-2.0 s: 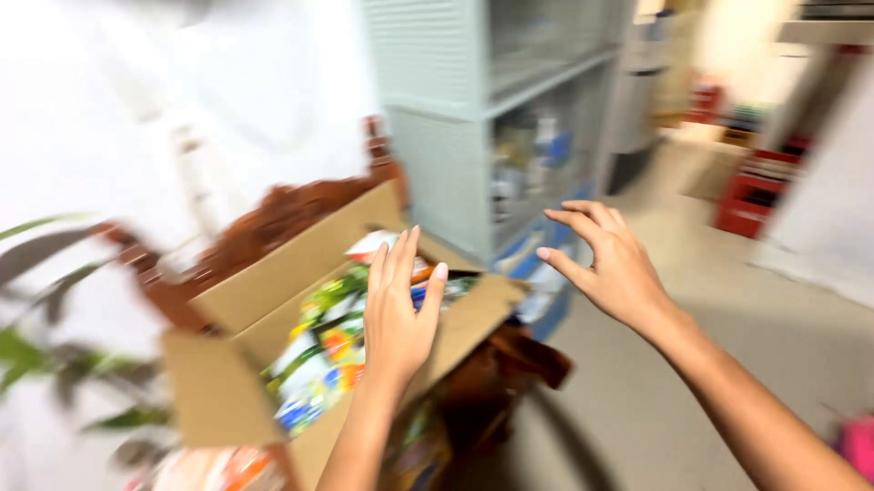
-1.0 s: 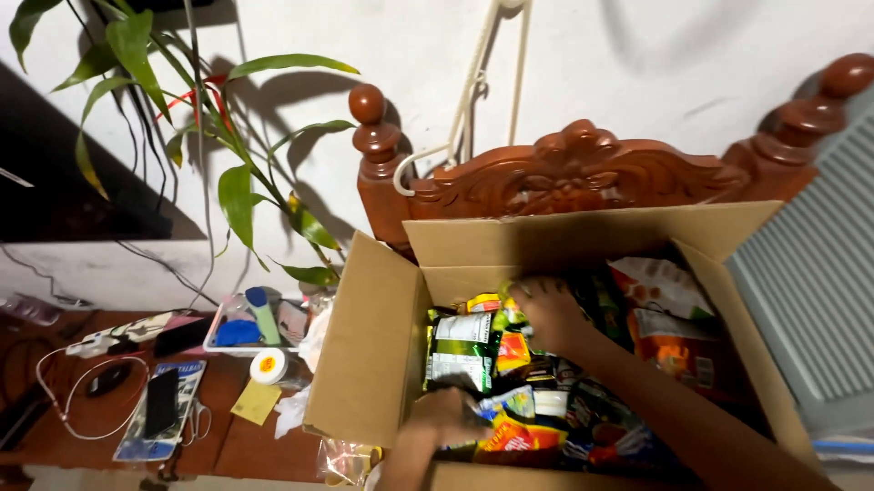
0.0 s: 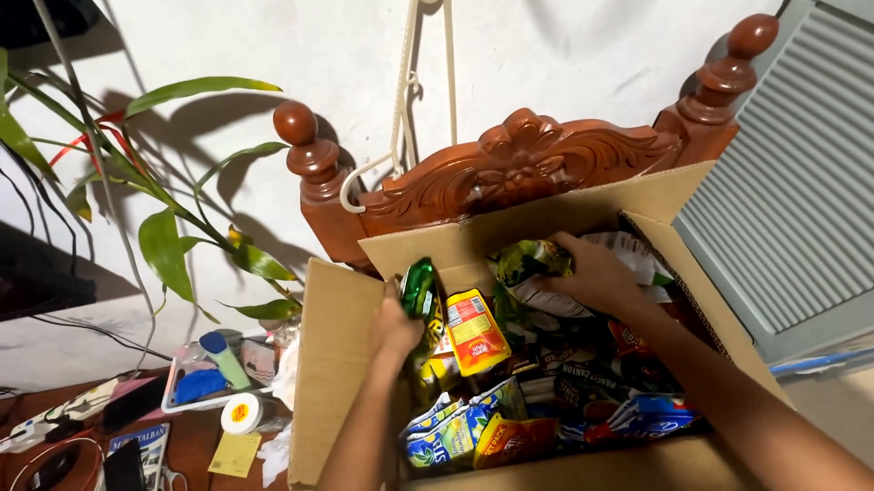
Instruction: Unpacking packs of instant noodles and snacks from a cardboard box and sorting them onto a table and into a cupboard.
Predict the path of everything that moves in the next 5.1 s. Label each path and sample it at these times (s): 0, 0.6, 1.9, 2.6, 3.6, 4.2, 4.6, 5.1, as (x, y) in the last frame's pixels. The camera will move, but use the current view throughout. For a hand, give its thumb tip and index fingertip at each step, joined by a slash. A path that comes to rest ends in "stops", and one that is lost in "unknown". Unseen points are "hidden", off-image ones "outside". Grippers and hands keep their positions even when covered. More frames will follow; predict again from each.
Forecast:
green Snacku snack bag: (530, 263) (428, 302) (447, 341) stops
green and silver snack bag: (422, 303) (422, 362) (422, 362) (422, 362) (422, 362) (422, 362) (422, 362) hidden
white and red snack bag: (634, 262) (634, 262) (694, 234) (667, 246) stops
orange snack bag: (643, 318) (643, 318) (643, 318) (672, 335) (670, 354) stops
bunch of green pancit canton packs: hidden (537, 300) (547, 294) (571, 276) (558, 279) (550, 284) (523, 272) (699, 280)
left hand: (416, 325)/(392, 276) (375, 262)/(374, 256) (531, 304)/(489, 305) (595, 291)/(522, 285) (569, 300)/(514, 290) (557, 287)/(484, 277) (516, 259)/(473, 272) (599, 236)/(581, 230)
right hand: (535, 286)/(548, 242) (437, 343)/(433, 292) (635, 248)/(632, 227) (641, 275)/(643, 260) (605, 297)/(598, 267) (586, 303)/(588, 267) (540, 347)/(529, 257) (713, 318)/(766, 256)

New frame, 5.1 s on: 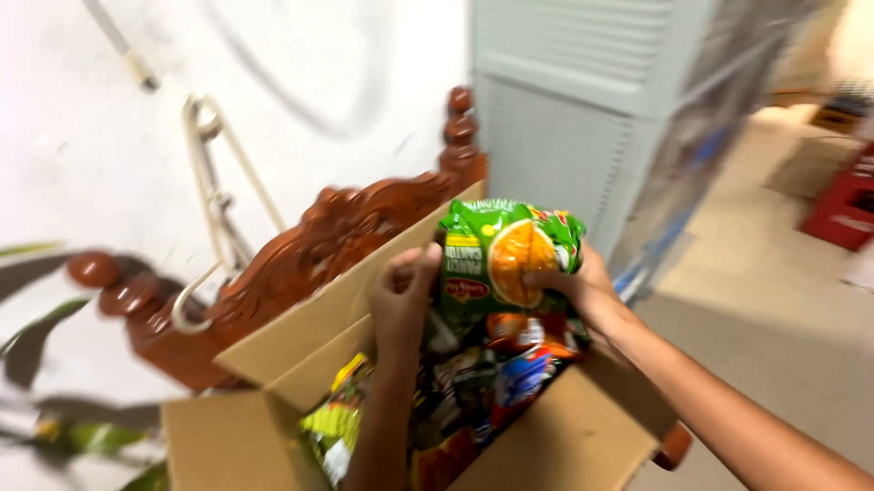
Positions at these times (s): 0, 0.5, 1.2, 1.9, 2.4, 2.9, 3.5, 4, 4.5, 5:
bunch of green pancit canton packs: (508, 259) outside hidden hidden hidden hidden hidden hidden hidden hidden
left hand: (433, 257)/(426, 259) (830, 350)/(823, 339) unknown
right hand: (526, 281)/(536, 226) outside unknown

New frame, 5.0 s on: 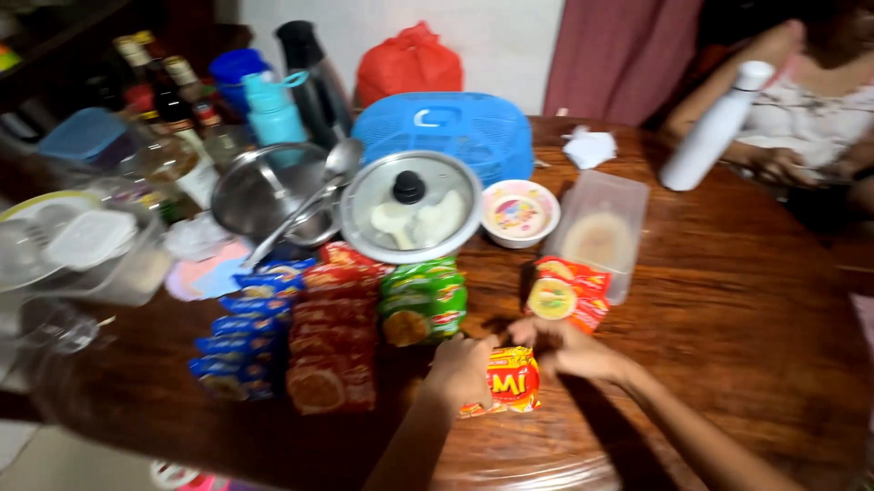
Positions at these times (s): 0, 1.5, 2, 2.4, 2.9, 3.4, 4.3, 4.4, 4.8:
red and yellow Ho-Mi noodle pack: (503, 381) (570, 347) (570, 347) hidden hidden hidden hidden hidden hidden
left hand: (485, 405)/(491, 352) (443, 291)/(415, 268) outside unknown
right hand: (540, 355)/(516, 325) (494, 276)/(485, 251) outside unknown

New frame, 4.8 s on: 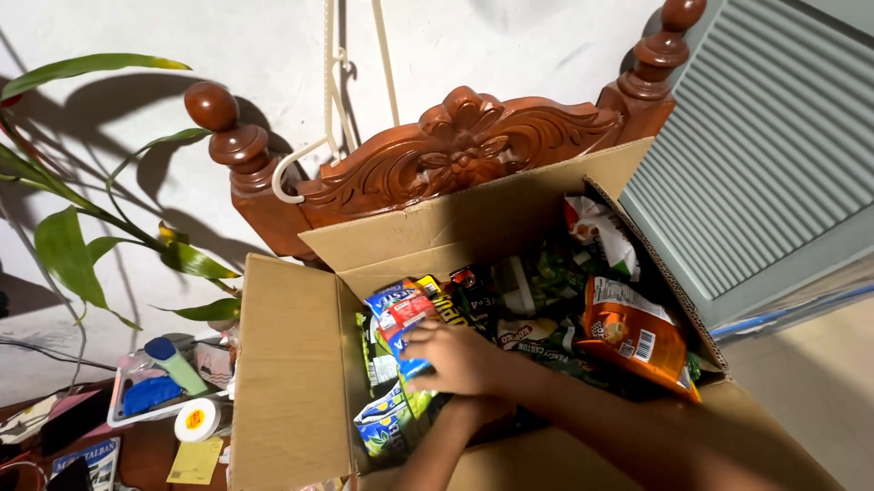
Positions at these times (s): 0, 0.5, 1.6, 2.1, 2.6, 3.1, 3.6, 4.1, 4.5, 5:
blue and red Nestea sachets: (406, 325) (379, 324) (379, 324) (379, 324) (379, 324) hidden hidden hidden hidden hidden
bunch of green pancit canton packs: (530, 284) (529, 280) (552, 271) (544, 267) (523, 246) (698, 303) outside hidden hidden hidden
green pancit canton pack: hidden hidden hidden hidden (631, 218) (845, 341) outside hidden hidden hidden
left hand: (520, 382)/(525, 368) (520, 284)/(513, 266) (564, 276)/(532, 274) (552, 282)/(495, 270) (533, 259)/(495, 242) (717, 335)/(677, 299) outside unknown
right hand: (417, 381)/(408, 353) (547, 275)/(535, 257) (591, 256)/(591, 246) (586, 266)/(591, 247) (656, 211)/(652, 202) outside outside unknown

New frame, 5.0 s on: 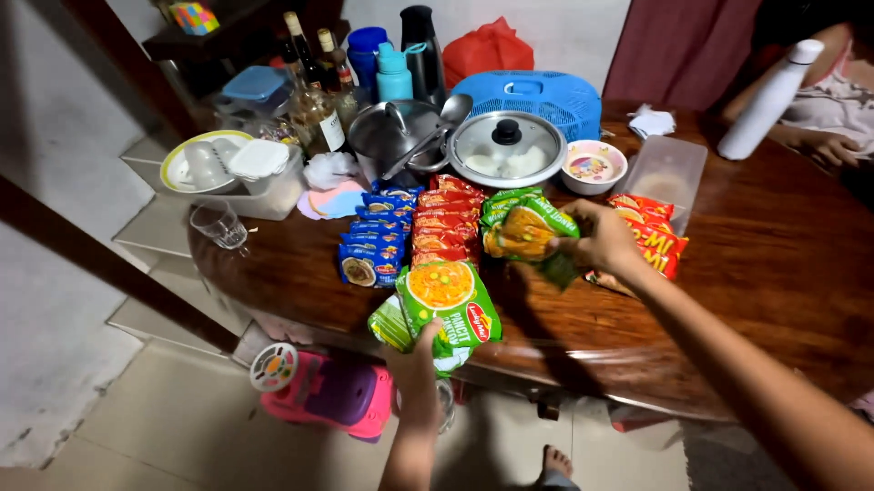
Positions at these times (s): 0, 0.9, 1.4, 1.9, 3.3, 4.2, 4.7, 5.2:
bunch of green pancit canton packs: (440, 311) (459, 232) (486, 186) (508, 205) (503, 236) (507, 285) (520, 281) (520, 281)
green pancit canton pack: (535, 235) (525, 220) (521, 196) (521, 196) (521, 196) (521, 196) (521, 196) hidden
left hand: (437, 324)/(405, 321) (454, 248)/(425, 251) (480, 199)/(449, 186) (476, 207)/(464, 200) (486, 261)/(502, 235) (493, 310)/(498, 304) (476, 263)/(474, 256) (296, 329)/(228, 311)
right hand: (549, 246)/(556, 225) (519, 252)/(513, 226) (515, 180)/(524, 173) (532, 198)/(529, 196) (547, 188)/(514, 226) (523, 296)/(518, 269) (505, 228)/(508, 218) (383, 228)/(373, 191)

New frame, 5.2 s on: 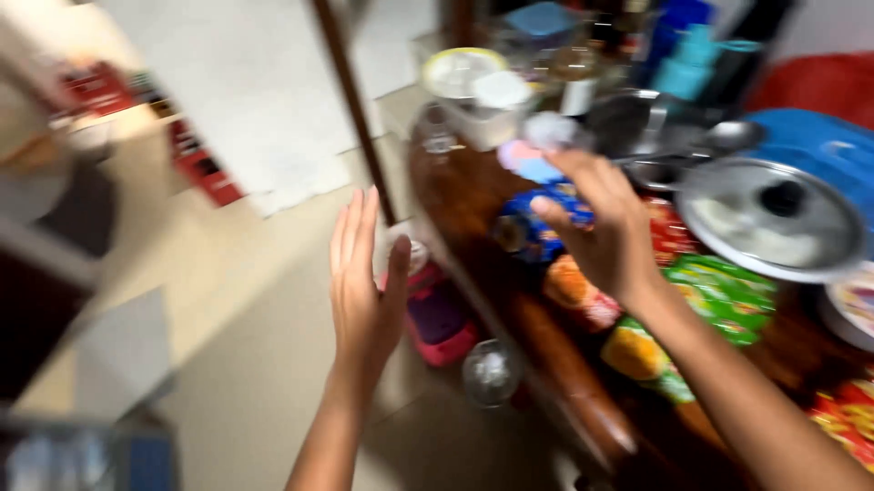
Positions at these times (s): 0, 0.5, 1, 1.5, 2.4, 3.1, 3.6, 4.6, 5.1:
left hand: (404, 239)/(370, 191) outside unknown
right hand: (536, 206)/(552, 166) outside unknown

